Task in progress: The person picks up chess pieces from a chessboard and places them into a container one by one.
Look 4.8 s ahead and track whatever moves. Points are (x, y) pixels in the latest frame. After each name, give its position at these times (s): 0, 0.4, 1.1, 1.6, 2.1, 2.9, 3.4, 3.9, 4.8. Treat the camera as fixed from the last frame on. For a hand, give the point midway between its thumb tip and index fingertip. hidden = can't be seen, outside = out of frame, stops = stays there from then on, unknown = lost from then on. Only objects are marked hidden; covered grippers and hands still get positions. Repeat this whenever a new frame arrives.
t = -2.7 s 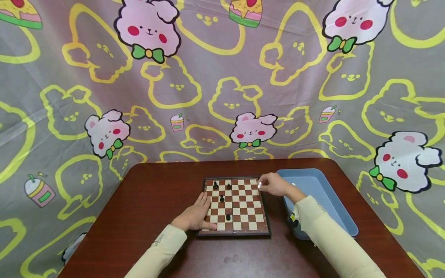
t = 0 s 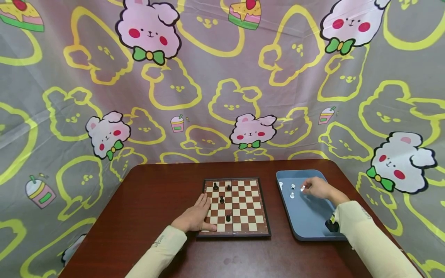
white chess piece: (302, 188) (295, 198) stops
right hand: (302, 192) (302, 191) (286, 189) (268, 195) (249, 202) (232, 216) (229, 221) stops

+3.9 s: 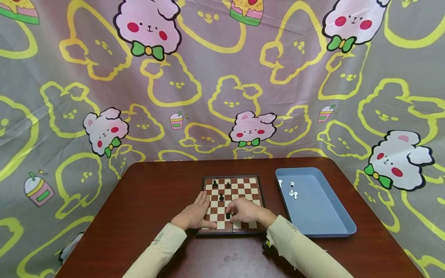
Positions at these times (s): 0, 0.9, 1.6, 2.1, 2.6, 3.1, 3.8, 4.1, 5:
black chess piece: (228, 215) (229, 214) (237, 204) (249, 196) (267, 187) (284, 187) (292, 189) (294, 191) (293, 210)
right hand: (228, 219) (227, 219) (235, 208) (246, 199) (266, 190) (282, 190) (290, 193) (292, 196) (294, 195)

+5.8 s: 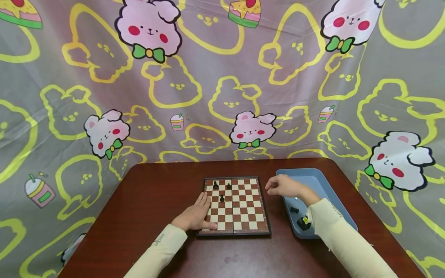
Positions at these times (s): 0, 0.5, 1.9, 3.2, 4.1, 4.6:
black chess piece: (222, 198) (222, 198) (222, 198) (223, 199) (232, 195) (242, 190)
right hand: (267, 192) (248, 194) (222, 200) (221, 202) (230, 197) (240, 192)

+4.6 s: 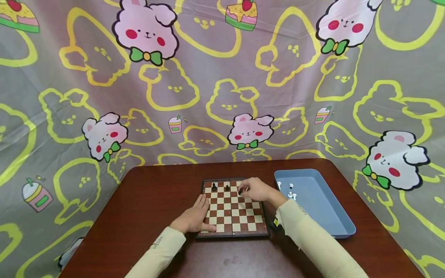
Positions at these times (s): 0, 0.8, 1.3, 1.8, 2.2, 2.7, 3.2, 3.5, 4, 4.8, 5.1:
black chess piece: (241, 192) (263, 185) (279, 186) (291, 190) (296, 194) (292, 206) stops
right hand: (239, 193) (262, 187) (276, 189) (289, 194) (295, 197) (297, 198) (292, 195) (282, 191) (263, 186) (238, 189) (234, 188)

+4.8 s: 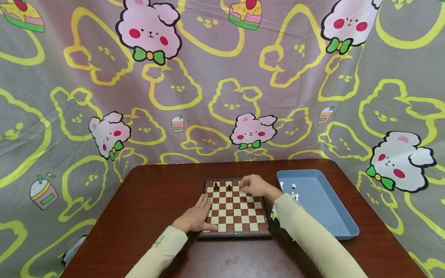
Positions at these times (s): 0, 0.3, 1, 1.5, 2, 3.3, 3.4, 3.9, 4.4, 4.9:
black chess piece: (229, 188) (229, 188) (229, 188) (230, 187) (229, 186) (240, 185) (243, 185) (259, 181) (280, 180) (294, 187)
right hand: (240, 189) (236, 187) (230, 188) (229, 189) (228, 189) (239, 188) (242, 188) (257, 183) (279, 184) (292, 191)

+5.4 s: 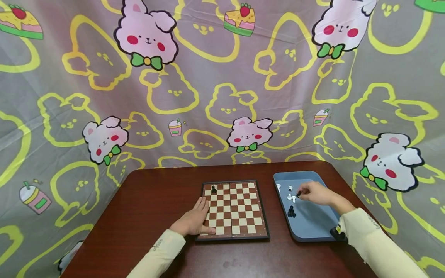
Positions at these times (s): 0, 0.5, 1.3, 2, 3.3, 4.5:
black chess piece: (299, 193) (290, 190) stops
right hand: (298, 198) (300, 200) (289, 193) (267, 184) (235, 185) (218, 189)

